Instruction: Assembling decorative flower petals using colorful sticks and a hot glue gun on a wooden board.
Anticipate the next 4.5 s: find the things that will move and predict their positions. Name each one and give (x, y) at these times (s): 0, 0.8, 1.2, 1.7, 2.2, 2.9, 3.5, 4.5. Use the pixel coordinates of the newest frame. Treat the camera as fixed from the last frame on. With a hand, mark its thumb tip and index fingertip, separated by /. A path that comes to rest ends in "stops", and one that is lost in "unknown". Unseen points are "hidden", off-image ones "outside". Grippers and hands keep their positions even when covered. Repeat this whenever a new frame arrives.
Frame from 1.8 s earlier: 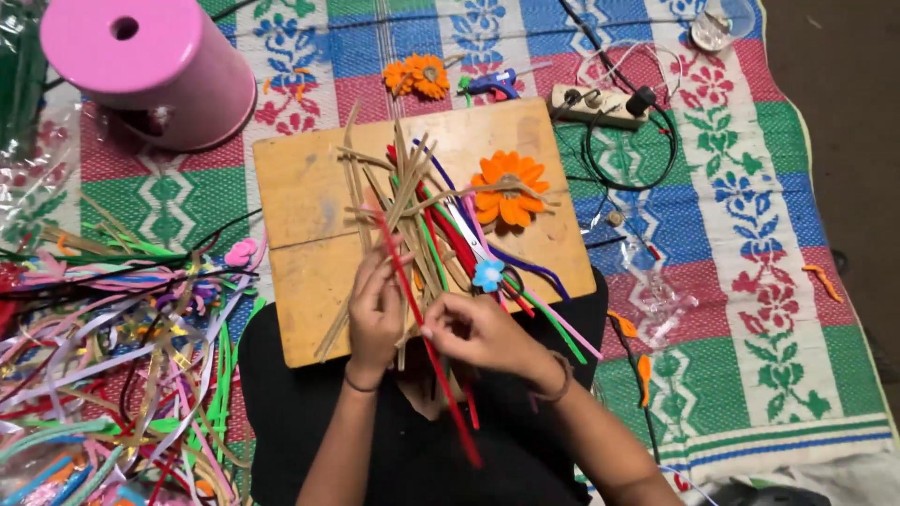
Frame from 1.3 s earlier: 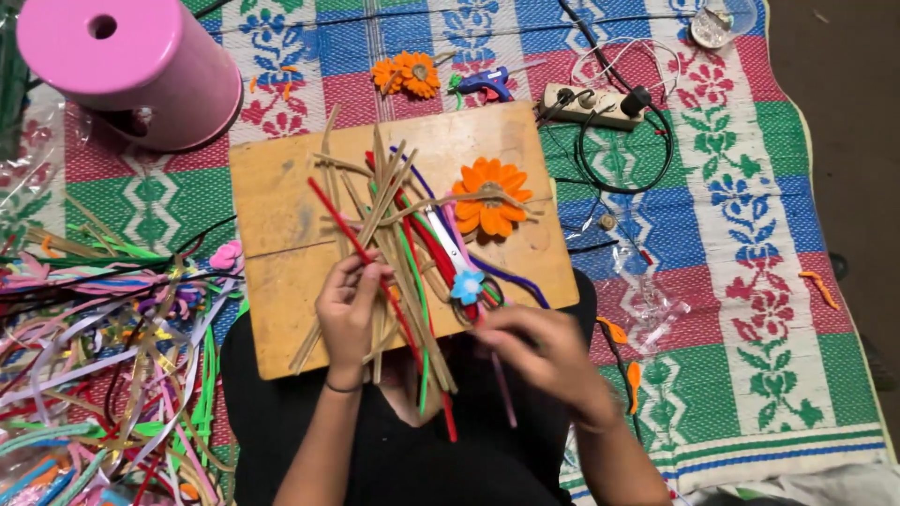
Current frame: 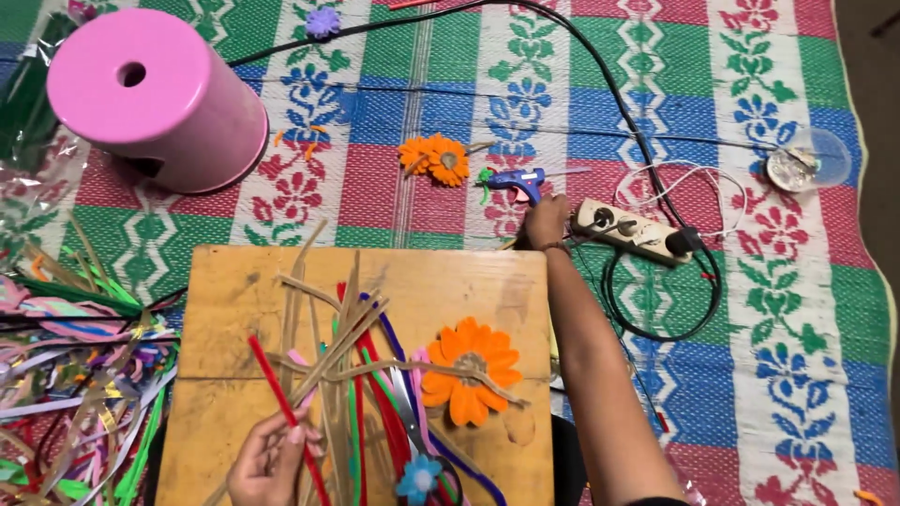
long red pipe cleaner: (294, 424) (337, 348) (374, 324) (408, 331) (443, 316) (501, 378) (620, 363) (638, 359)
blue hot glue gun: (519, 180) (523, 165) (525, 190) (534, 204) (508, 246) stops
left hand: (298, 433)/(299, 415) (341, 360)/(348, 338) (376, 327)/(382, 310) (407, 337)/(414, 318) (456, 328)/(458, 310) (397, 276)/(408, 258) (485, 327)/(487, 305) (472, 333)/(479, 319)
right hand: (531, 208)/(542, 202) (554, 203)/(554, 181) (557, 221)/(560, 197) (584, 226)/(595, 198) (511, 374)/(516, 349) (540, 415)/(529, 396) (541, 334)/(544, 301) (539, 321)/(537, 309)

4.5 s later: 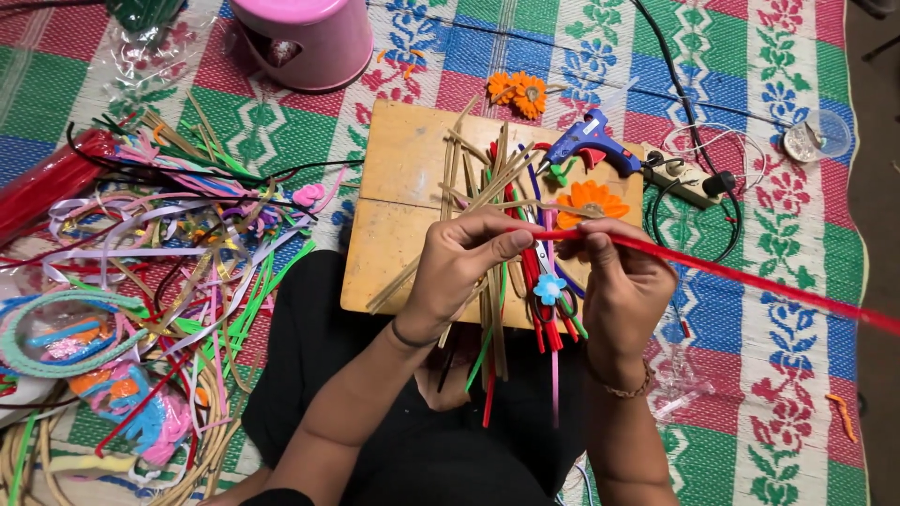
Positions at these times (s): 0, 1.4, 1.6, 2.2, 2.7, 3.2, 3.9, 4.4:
long red pipe cleaner: (689, 261) (666, 130) (585, 99) (617, 105) (510, 101) (381, 121) (388, 197) (397, 210)
left hand: (531, 235)/(535, 227) (529, 221)/(538, 212) (527, 221)/(536, 212) (523, 219)/(530, 209) (524, 216)/(531, 207) (522, 218)/(529, 209) (521, 219)/(524, 211) (523, 216)/(525, 219)
right hand: (591, 233)/(587, 225) (557, 210)/(574, 170) (555, 208)/(563, 167) (555, 207)/(571, 196) (550, 208)/(556, 190) (550, 211)/(543, 194) (546, 216)/(532, 205) (547, 215)/(527, 208)

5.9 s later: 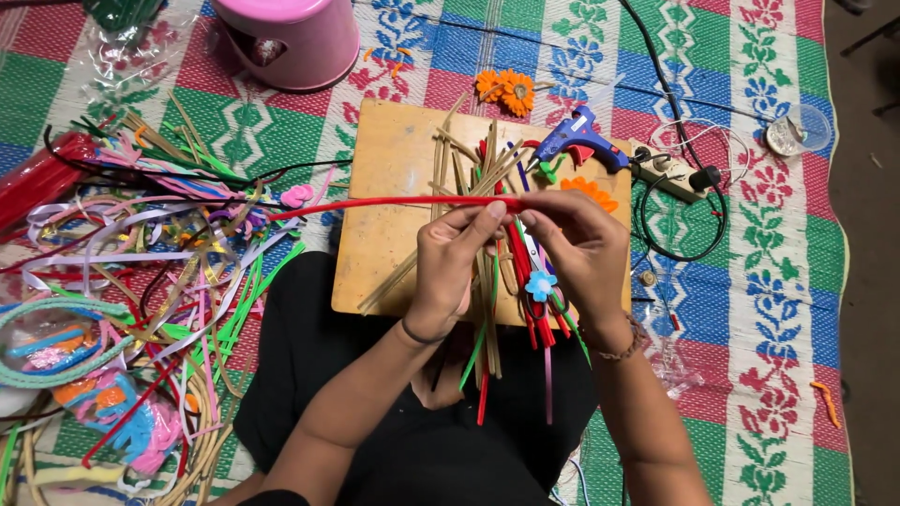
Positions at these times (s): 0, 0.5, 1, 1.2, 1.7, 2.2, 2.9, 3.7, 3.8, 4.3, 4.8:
long red pipe cleaner: (394, 201) (399, 206) (372, 193) (359, 176) (358, 115) (500, 98) (533, 103) (546, 103) (553, 103) (608, 113) (610, 240)
left hand: (500, 205)/(506, 212) (513, 214)/(512, 206) (511, 209)/(509, 203) (506, 207)/(505, 199) (511, 207)/(517, 196) (514, 212)/(518, 206) (517, 205)/(514, 197) (516, 206)/(514, 199) (516, 207)/(513, 197) (517, 217)/(527, 215) (513, 244)/(520, 244)
right hand: (519, 213)/(522, 197) (531, 207)/(531, 199) (529, 211)/(530, 203) (522, 213)/(525, 205) (519, 214)/(523, 206) (517, 226)/(523, 214) (518, 222)/(520, 219) (513, 227)/(511, 227) (511, 227)/(510, 226) (529, 216)/(528, 199) (527, 242)/(517, 244)

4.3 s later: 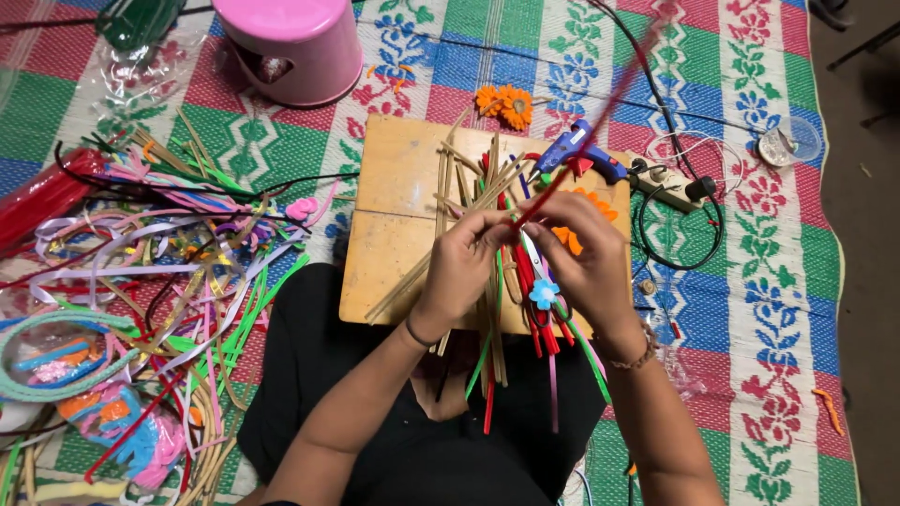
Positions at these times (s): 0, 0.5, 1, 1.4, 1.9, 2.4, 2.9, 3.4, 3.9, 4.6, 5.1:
long red pipe cleaner: (598, 124) (603, 244) (606, 234) (661, 329) (643, 355) (663, 355) (628, 195) (654, 182) (522, 226) (512, 226) (521, 228)
left hand: (513, 224)/(523, 222) (510, 250)/(517, 250) (505, 277)/(511, 273) (512, 261)/(514, 253) (524, 237)/(528, 224) (524, 238)/(520, 233) (528, 235)/(527, 229) (526, 232)/(523, 244) (524, 236)/(523, 227) stops
right hand: (525, 223)/(523, 206) (523, 248)/(513, 250) (523, 267)/(518, 270) (537, 253)/(526, 254) (543, 232)/(538, 234) (543, 241)/(534, 233) (548, 243)/(550, 247) (553, 242)/(547, 227) (543, 203)/(537, 215) (525, 239)/(528, 234) (534, 233)/(533, 226)

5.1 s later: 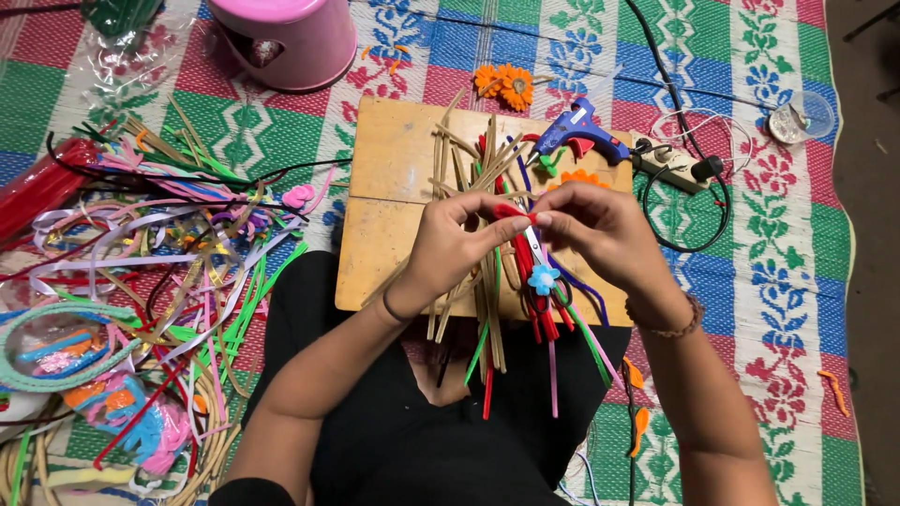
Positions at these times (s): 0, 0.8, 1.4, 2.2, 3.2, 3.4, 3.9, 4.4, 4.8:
long red pipe cleaner: (520, 215) (533, 240) (559, 283) (591, 295) (671, 263) (664, 249) (674, 264) (698, 147) (691, 133)
left hand: (522, 223)/(520, 213) (527, 237)/(531, 241) (517, 232)/(518, 237) (518, 221)/(513, 212) (531, 211)/(532, 184) (530, 209)/(533, 192) (533, 201)/(530, 183) (534, 217)/(531, 200) (536, 227)/(538, 209)
right hand: (535, 221)/(533, 213) (543, 234)/(546, 242) (531, 243)/(532, 256) (530, 218)/(521, 214) (531, 208)/(541, 209) (528, 215)/(536, 207) (540, 208)/(540, 198) (566, 186)/(562, 184) (555, 193)/(559, 192)

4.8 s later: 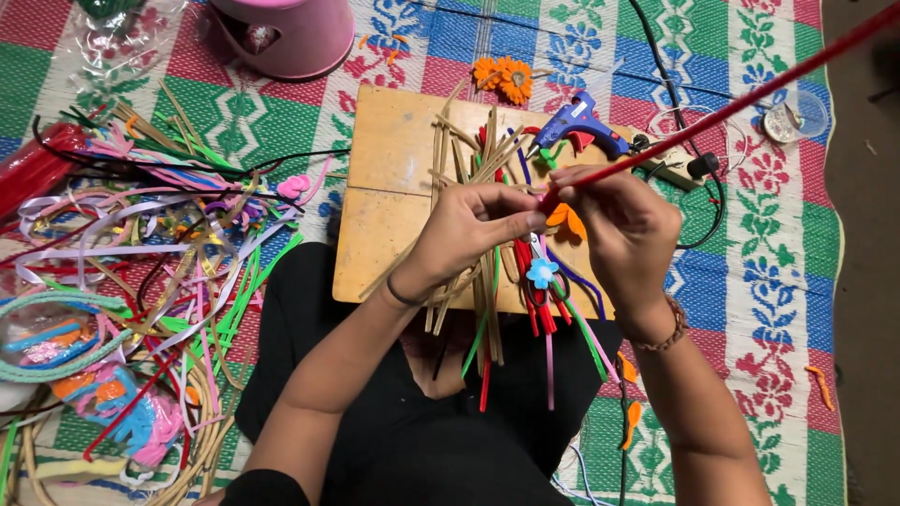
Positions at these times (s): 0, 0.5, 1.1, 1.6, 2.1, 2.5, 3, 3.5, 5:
long red pipe cleaner: (696, 128) (620, 108) (597, 90) (585, 92) (535, 146) (527, 169) (546, 196) (543, 194) (538, 233)
left hand: (539, 221)/(540, 202) (539, 224)/(543, 209) (542, 219)/(542, 202) (546, 215)/(546, 199) (545, 213)/(549, 201) (546, 212)/(548, 200) (538, 209)/(541, 194) (536, 201)/(542, 187) (539, 212)/(538, 194)
right hand: (559, 187)/(563, 185) (561, 185)/(568, 171) (555, 187)/(562, 173) (553, 193)/(564, 168) (553, 194)/(560, 173) (551, 191)/(555, 177) (553, 195)/(553, 186) (552, 187)/(552, 182) (558, 174)/(558, 158)

